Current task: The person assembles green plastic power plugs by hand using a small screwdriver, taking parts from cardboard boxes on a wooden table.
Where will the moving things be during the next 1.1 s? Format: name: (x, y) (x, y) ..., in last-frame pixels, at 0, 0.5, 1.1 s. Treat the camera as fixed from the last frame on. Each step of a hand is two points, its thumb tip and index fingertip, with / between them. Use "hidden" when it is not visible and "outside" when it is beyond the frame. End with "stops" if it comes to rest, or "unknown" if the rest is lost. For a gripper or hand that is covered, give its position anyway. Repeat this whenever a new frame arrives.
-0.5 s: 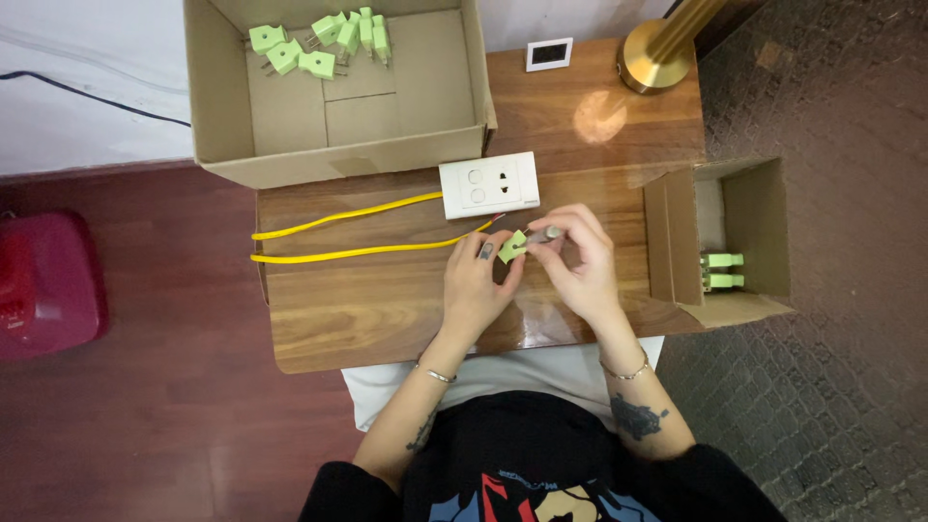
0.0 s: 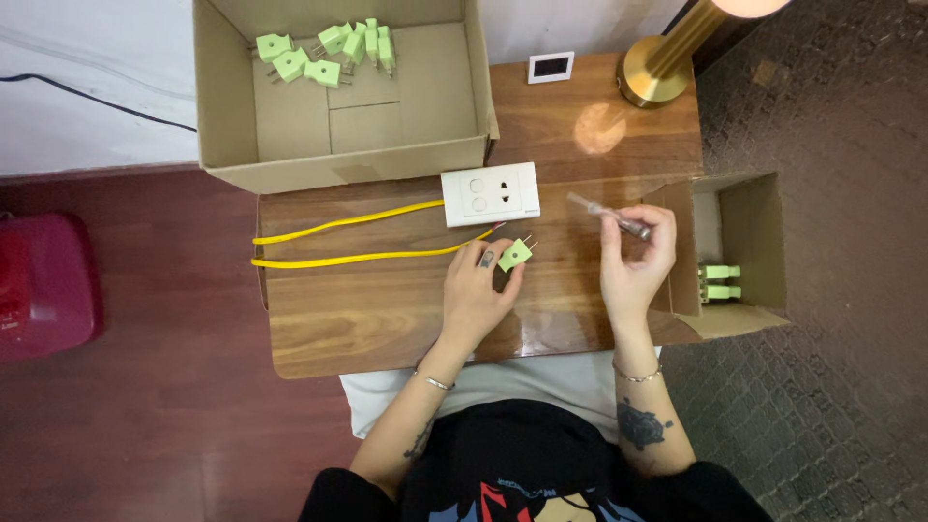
small clear-handled screwdriver: (612, 218) (584, 197) (584, 199)
right hand: (603, 213)/(621, 215) (583, 219)/(591, 214) (550, 246)/(560, 222)

